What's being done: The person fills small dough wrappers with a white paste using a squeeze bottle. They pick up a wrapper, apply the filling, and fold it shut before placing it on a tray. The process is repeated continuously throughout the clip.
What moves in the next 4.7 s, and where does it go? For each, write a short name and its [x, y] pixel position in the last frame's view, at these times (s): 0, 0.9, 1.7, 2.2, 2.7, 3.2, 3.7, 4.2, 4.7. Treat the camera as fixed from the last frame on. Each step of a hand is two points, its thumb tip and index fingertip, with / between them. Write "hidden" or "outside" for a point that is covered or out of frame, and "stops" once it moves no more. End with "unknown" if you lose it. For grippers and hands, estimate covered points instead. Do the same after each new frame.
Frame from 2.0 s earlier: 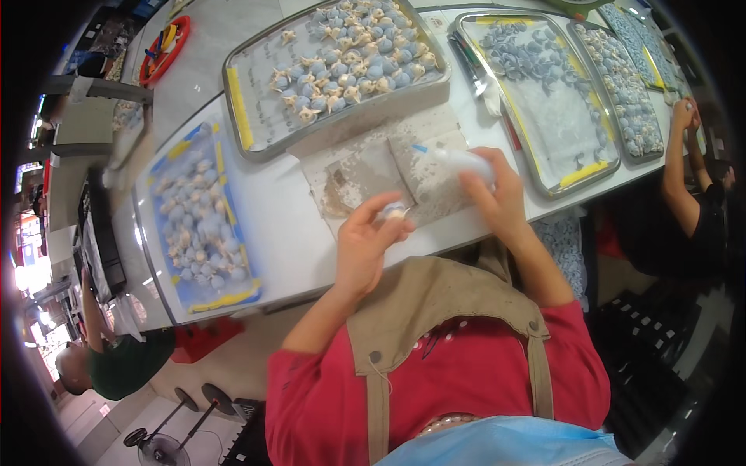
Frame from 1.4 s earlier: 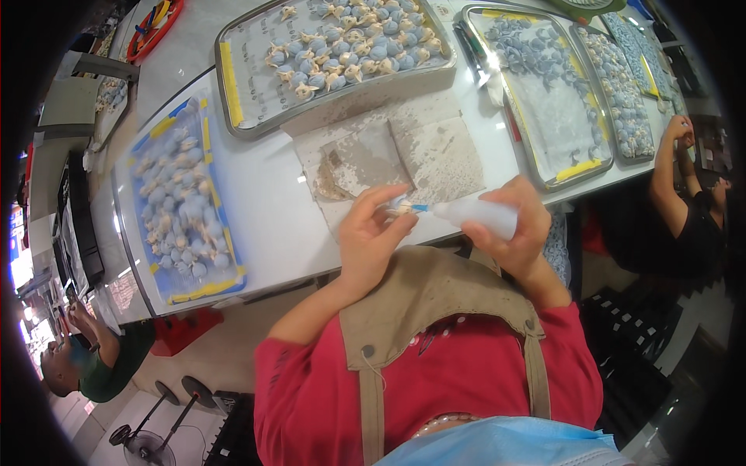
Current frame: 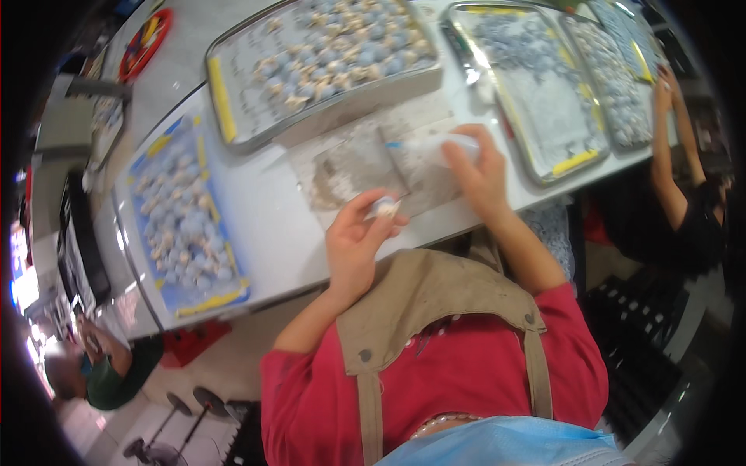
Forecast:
white squeeze bottle with blue nozzle: [441, 147] [429, 135] [429, 135] [429, 135] [429, 135] [429, 135] [429, 135] [429, 135] [480, 186]
small blue and cream piece: [386, 209] [417, 204] [409, 211] [429, 223] [430, 242] [344, 253] hidden hidden hidden
small blue and cream piece: hidden hidden hidden hidden hidden hidden hidden [265, 122] [392, 209]
small blue wrapper shell: hidden [487, 162] [413, 210] [430, 222] [431, 242] [344, 253] hidden hidden hidden
left hand: [385, 219]/[377, 192] [413, 211]/[413, 187] [418, 223]/[413, 194] [430, 239]/[430, 206] [429, 255]/[437, 228] [359, 249]/[353, 225] [236, 104]/[248, 87] [275, 131]/[268, 109] [400, 226]/[390, 194]
right hand: [443, 147]/[451, 139] [482, 179]/[488, 153] [430, 222]/[430, 212] [436, 235]/[420, 193] [436, 257]/[418, 221] [394, 245]/[375, 212] [458, 147]/[455, 137] [442, 143]/[450, 110] [475, 192]/[487, 170]

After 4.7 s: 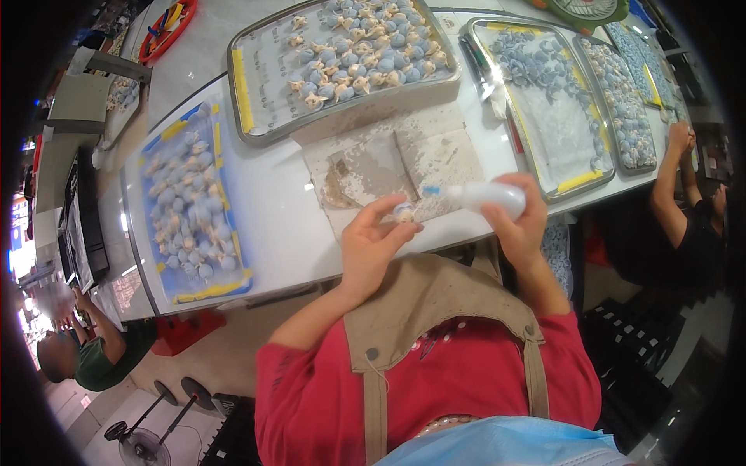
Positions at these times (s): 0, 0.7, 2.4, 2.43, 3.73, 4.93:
white squeeze bottle with blue nozzle: [490, 197] [473, 228] [453, 153] stops
small blue and cream piece: [402, 212] [398, 221] [430, 215] [431, 214] [433, 210] [436, 239]
small blue wrapper shell: hidden hidden [593, 163] [589, 163] [437, 209] [437, 240]
left hand: [408, 228]/[402, 197] [409, 236]/[401, 204] [428, 228]/[428, 198] [429, 227]/[429, 197] [438, 226]/[433, 194] [435, 252]/[442, 227]
right hand: [484, 202]/[498, 182] [457, 234]/[481, 212] [591, 165]/[594, 151] [589, 164]/[591, 151] [454, 226]/[455, 215] [441, 259]/[429, 222]

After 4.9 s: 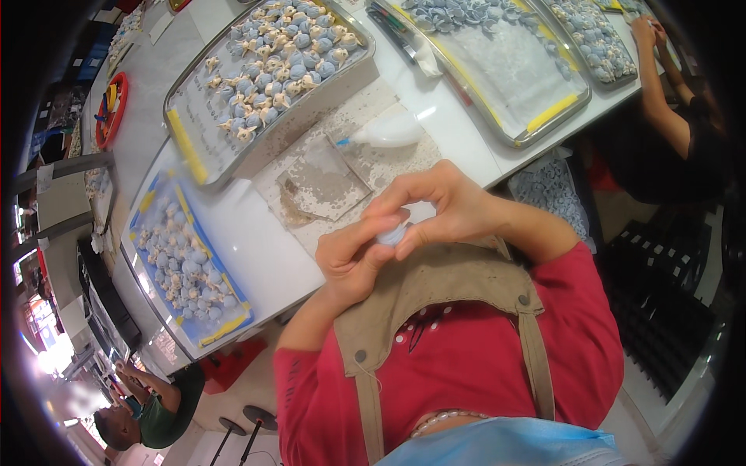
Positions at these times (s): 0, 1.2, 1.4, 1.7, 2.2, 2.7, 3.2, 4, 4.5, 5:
small blue and cream piece: [390, 233] [377, 209] [374, 212] [239, 243] hidden hidden hidden hidden hidden hidden
small blue and cream piece: hidden hidden hidden hidden hidden hidden hidden hidden [230, 121] [362, 207]
small blue wrapper shell: [392, 233] [376, 208] [374, 212] [239, 243] hidden hidden hidden hidden hidden hidden
pile of blue wrapper shells: [464, 13] [464, 13] [464, 13] [464, 13] [471, 56] [475, 52] [490, 78] [502, 74] stops
left hand: [391, 247]/[393, 218] [356, 208]/[380, 159] [358, 216]/[370, 165] [250, 243]/[226, 229] [190, 277]/[174, 280] [422, 89]/[420, 58] [474, 2]/outside [342, 112]/[340, 104] [233, 131]/[228, 116] [361, 219]/[352, 188]
right hand: [401, 252]/[379, 217] [371, 233]/[379, 197] [371, 240]/[374, 203] [438, 18]/[444, 11] [455, 30]/[451, 23] [478, 12]/[474, 7] [557, 66]/[557, 51] [523, 77]/[518, 64] [462, 111]/[454, 99] [408, 155]/[411, 128]

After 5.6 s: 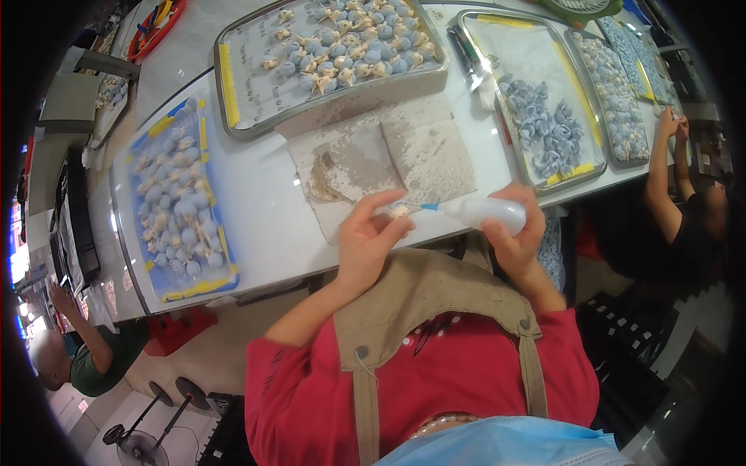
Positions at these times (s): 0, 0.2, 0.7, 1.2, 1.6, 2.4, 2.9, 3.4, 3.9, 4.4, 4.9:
white squeeze bottle with blue nozzle: [487, 213] [482, 225] [470, 227] [480, 221] [475, 217] [438, 143] stops
small blue and cream piece: [397, 210] [398, 216] [396, 217] [400, 213] [396, 212] [402, 210] [415, 212] [426, 188] [419, 194] [424, 200] [430, 216]
small blue wrapper shell: hidden hidden hidden hidden hidden hidden [544, 92] [444, 183] [422, 192] [426, 200] [432, 215]
left hand: [405, 223]/[399, 195] [406, 228]/[398, 200] [406, 230]/[398, 202] [407, 227]/[399, 200] [400, 224]/[392, 197] [405, 227]/[399, 195] [418, 222]/[413, 193] [436, 209]/[425, 168] [425, 209]/[419, 174] [427, 211]/[426, 185] [428, 229]/[436, 197]
right hand: [479, 221]/[495, 199] [467, 229]/[490, 210] [454, 230]/[480, 213] [464, 223]/[489, 208] [465, 215]/[484, 202] [517, 100]/[518, 94] [539, 97]/[536, 80] [455, 188]/[451, 170] [442, 206]/[442, 192] [444, 212]/[448, 201] [436, 224]/[426, 176]

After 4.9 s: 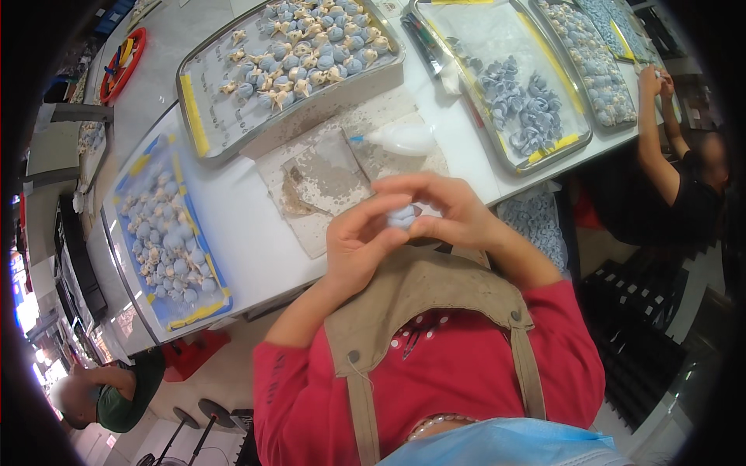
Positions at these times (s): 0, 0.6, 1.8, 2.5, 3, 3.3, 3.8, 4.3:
white squeeze bottle with blue nozzle: [404, 139] [404, 139] [404, 139] [404, 139] [427, 153] [457, 189] [442, 211] [451, 207]
small blue and cream piece: hidden hidden hidden [219, 89] [368, 208] [372, 205] [367, 212] [368, 211]
left hand: [401, 231]/[404, 197] [402, 243]/[408, 217] [217, 239]/[198, 228] [224, 93]/[223, 81] [371, 214]/[367, 189] [376, 214]/[370, 188] [375, 224]/[367, 196] [375, 222]/[364, 197]
right hand: [409, 224]/[391, 177] [408, 238]/[391, 205] [391, 197]/[387, 181] [427, 141]/[429, 120] [425, 167]/[430, 146] [449, 199]/[460, 175] [431, 219]/[449, 195] [437, 212]/[455, 191]

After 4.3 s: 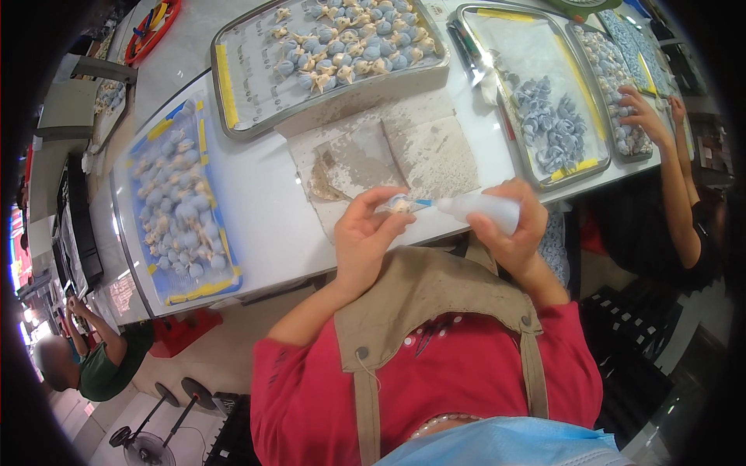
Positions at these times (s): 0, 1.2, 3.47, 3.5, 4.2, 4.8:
white squeeze bottle with blue nozzle: [484, 211] [438, 145] [442, 131] stops
small blue and cream piece: [399, 205] [400, 207] [410, 206] [411, 205] [428, 232] [412, 221]
small blue wrapper shell: hidden hidden [414, 204] [414, 204] [429, 232] [413, 221]
left hand: [404, 217]/[396, 191] [396, 218]/[391, 191] [413, 220]/[414, 193] [413, 218]/[414, 192] [422, 242]/[430, 219] [407, 233]/[411, 213]
right hand: [468, 214]/[488, 196] [462, 132]/[464, 129] [433, 219]/[432, 211] [433, 218]/[432, 207] [432, 249]/[417, 212] [413, 238]/[398, 204]

